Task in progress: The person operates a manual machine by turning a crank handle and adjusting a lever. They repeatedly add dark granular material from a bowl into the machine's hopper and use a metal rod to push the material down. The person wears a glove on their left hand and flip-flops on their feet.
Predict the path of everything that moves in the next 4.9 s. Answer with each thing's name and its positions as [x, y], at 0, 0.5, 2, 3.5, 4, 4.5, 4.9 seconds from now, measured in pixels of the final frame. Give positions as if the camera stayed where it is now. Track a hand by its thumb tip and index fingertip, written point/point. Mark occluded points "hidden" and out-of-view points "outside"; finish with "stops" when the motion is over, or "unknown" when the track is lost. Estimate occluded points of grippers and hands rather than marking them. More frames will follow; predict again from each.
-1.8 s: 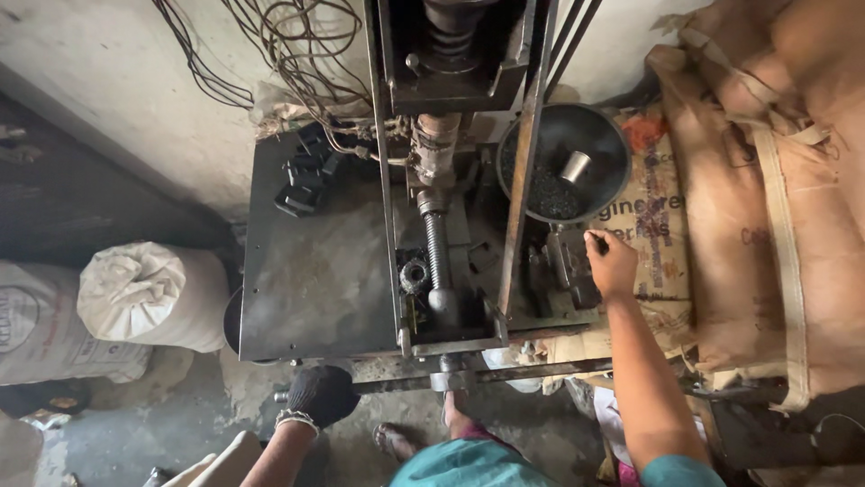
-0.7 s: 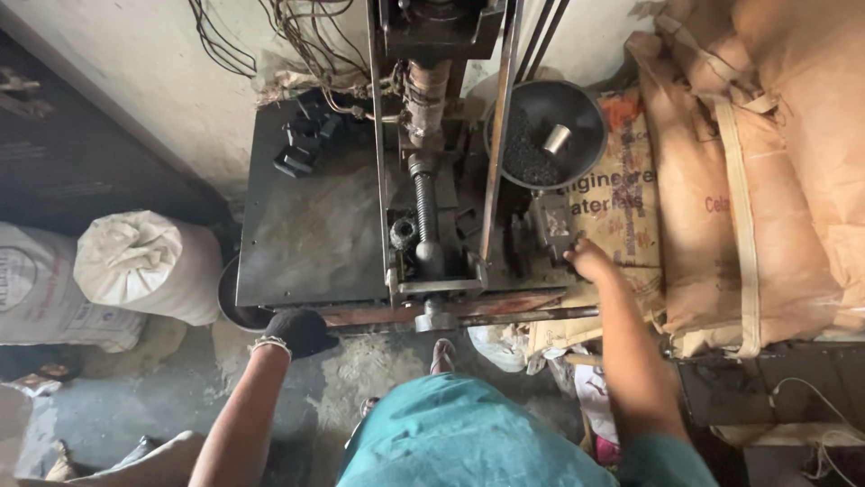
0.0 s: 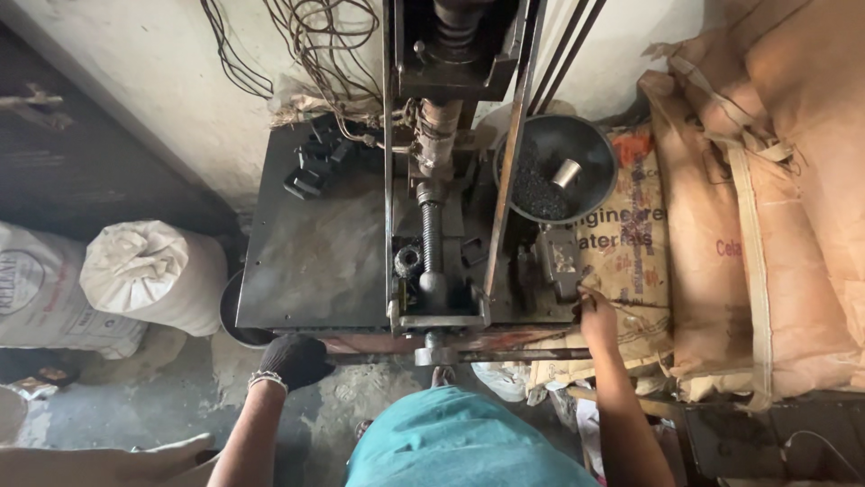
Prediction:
long steel crank bar: [438, 356] [439, 359] [442, 383] [440, 364] [435, 361] stops
right hand: [587, 296]/[579, 288] [587, 302]/[581, 293] [518, 177]/[522, 170] unknown

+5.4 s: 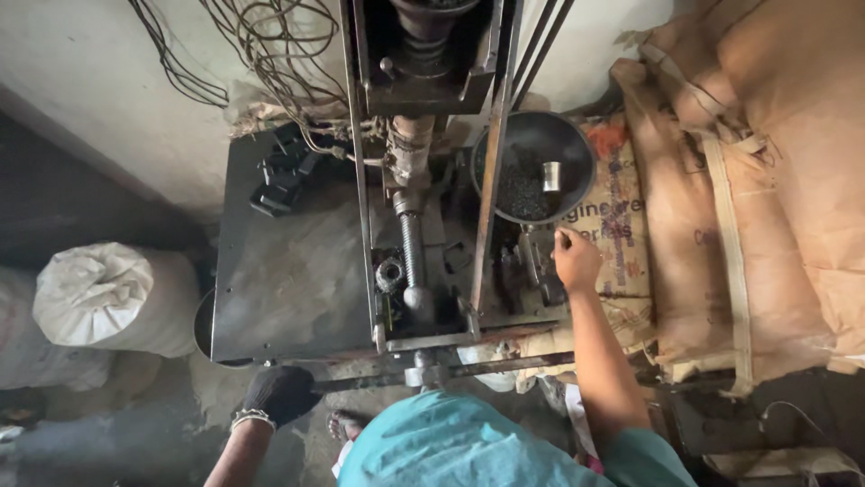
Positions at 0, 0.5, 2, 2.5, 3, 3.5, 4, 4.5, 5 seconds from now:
small black control lever: [562, 241] [567, 241] [566, 281] [558, 245] [563, 245] [563, 241] [568, 239] [563, 240] [571, 278]
left hand: [317, 394]/[306, 390] [315, 392]/[305, 390] outside unknown
right hand: [558, 232]/[560, 228] [563, 232]/[563, 230] [564, 279]/[572, 270] [554, 242]/[556, 234] [562, 238]/[563, 232] [557, 233]/[560, 231] [564, 233]/[566, 231] [554, 234]/[569, 232] [560, 259]/[561, 250]

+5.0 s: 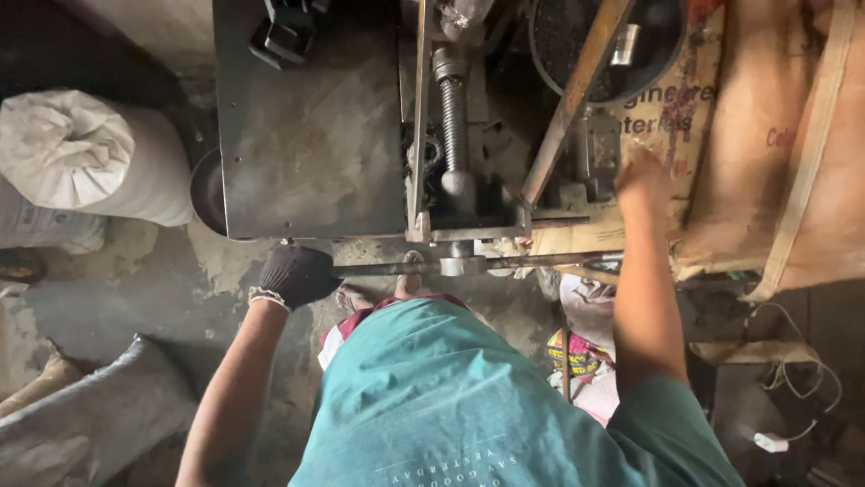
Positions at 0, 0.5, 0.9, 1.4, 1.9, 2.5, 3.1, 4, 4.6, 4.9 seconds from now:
long steel crank bar: [462, 266] [464, 272] [470, 267] [485, 267] [432, 257] [486, 255] [504, 258] stops
slotted metal mold block: hidden hidden hidden hidden hidden hidden [395, 45] [322, 62] [272, 126] [277, 125]
square metal mold plate: hidden hidden hidden hidden hidden hidden [411, 46] [347, 72] [300, 134] [359, 102]
left hand: [336, 276]/[324, 273] [334, 281]/[324, 275] [339, 282]/[322, 276] [332, 273]/[322, 272] [312, 203]/[319, 188] [288, 191]/[293, 175] [392, 56]/[360, 1] [314, 82]/[280, 33] [284, 157]/[224, 69] [343, 118]/[334, 54]
right hand: [630, 154]/[632, 143] [501, 31]/[502, 12] [681, 77]/[690, 55] [674, 228]/[661, 239] [333, 291]/[310, 269] [653, 233]/[641, 223] [484, 35]/[489, 30] [444, 147]/[453, 134] [429, 155]/[439, 152] [425, 148]/[429, 137]

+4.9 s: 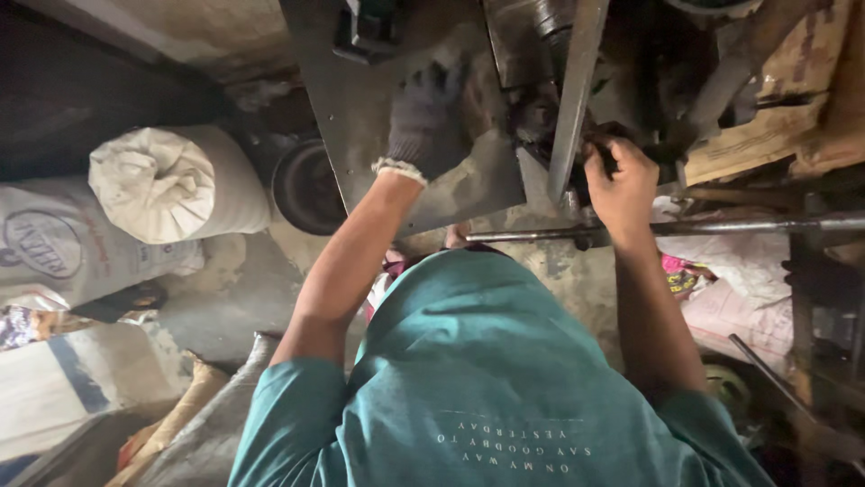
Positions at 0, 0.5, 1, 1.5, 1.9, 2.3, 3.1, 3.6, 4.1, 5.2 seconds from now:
slotted metal mold block: [421, 159] [438, 158] [456, 156] [406, 173] [394, 175] [403, 174] [386, 183] [386, 183] [386, 183] [414, 182]
square metal mold plate: [459, 92] [455, 82] [450, 88] [450, 88] [450, 88] [450, 88] [450, 88] [450, 88] [452, 93] [420, 167]
black square plastic frame: hidden hidden hidden hidden hidden hidden [453, 159] outside outside hidden
left hand: [473, 127]/[459, 59] [487, 106]/[492, 40] [466, 175]/[470, 124] [419, 202]/[390, 145] [408, 217]/[383, 144] [413, 207]/[395, 138] [365, 212]/[352, 170] [406, 236]/[358, 172] [400, 227]/[358, 170] [407, 229]/[389, 144]
right hand: [592, 147]/[596, 134] [602, 141]/[607, 137] [600, 135]/[606, 131] [504, 195]/[503, 186] [406, 168]/[407, 167] [423, 164]/[414, 168] [489, 158]/[472, 153] outside [478, 95]/[436, 58] [428, 199]/[440, 120]

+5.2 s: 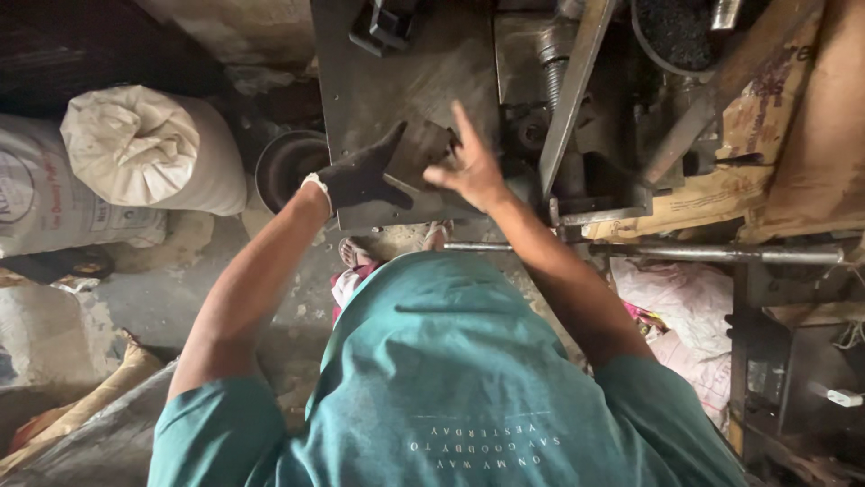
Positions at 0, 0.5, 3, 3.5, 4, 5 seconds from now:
long steel crank bar: [646, 252] [646, 252] [646, 252] [648, 261] [558, 244] [572, 241]
square metal mold plate: [424, 146] [442, 140] hidden hidden hidden hidden
left hand: [404, 201]/[400, 118] [442, 177]/[407, 132] [449, 169]/[447, 142] [417, 200]/[411, 177] [422, 210]/[421, 198] [472, 278]/[454, 267]
right hand: [427, 177]/[453, 104] [611, 175]/[605, 172] outside [755, 280]/[767, 267] [537, 274]/[524, 263] [790, 210]/[784, 211]

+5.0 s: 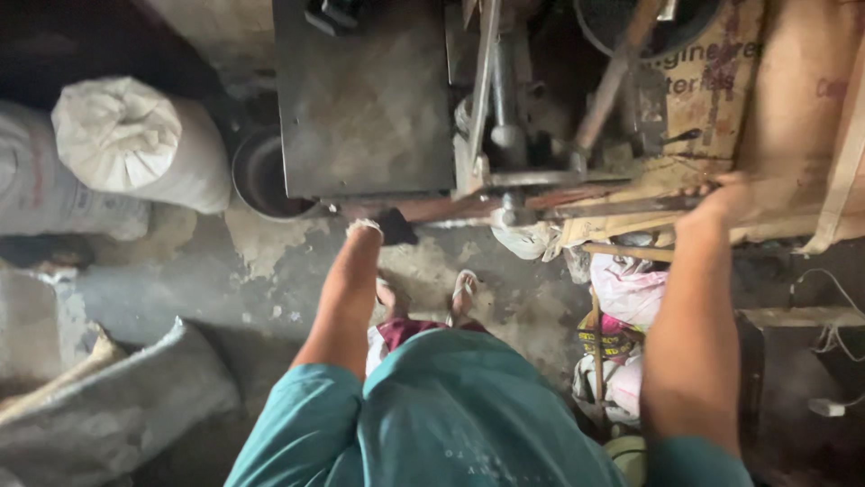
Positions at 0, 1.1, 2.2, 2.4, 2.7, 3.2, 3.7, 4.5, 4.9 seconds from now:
small black control lever: [684, 135] [684, 135] [660, 72] [662, 73] [663, 74] [664, 75] [667, 73] stops
left hand: [414, 243]/[400, 236] [411, 231]/[392, 222] [416, 231]/[397, 227] [415, 229]/[399, 227] [416, 229]/[399, 227] [422, 226]/[398, 229] stops
right hand: [729, 174]/[723, 176] [715, 129]/[729, 116] [669, 60]/[669, 56] [671, 59]/[671, 56] [672, 59]/[670, 57] [676, 58]/[673, 59] [677, 56]/[673, 60] stops

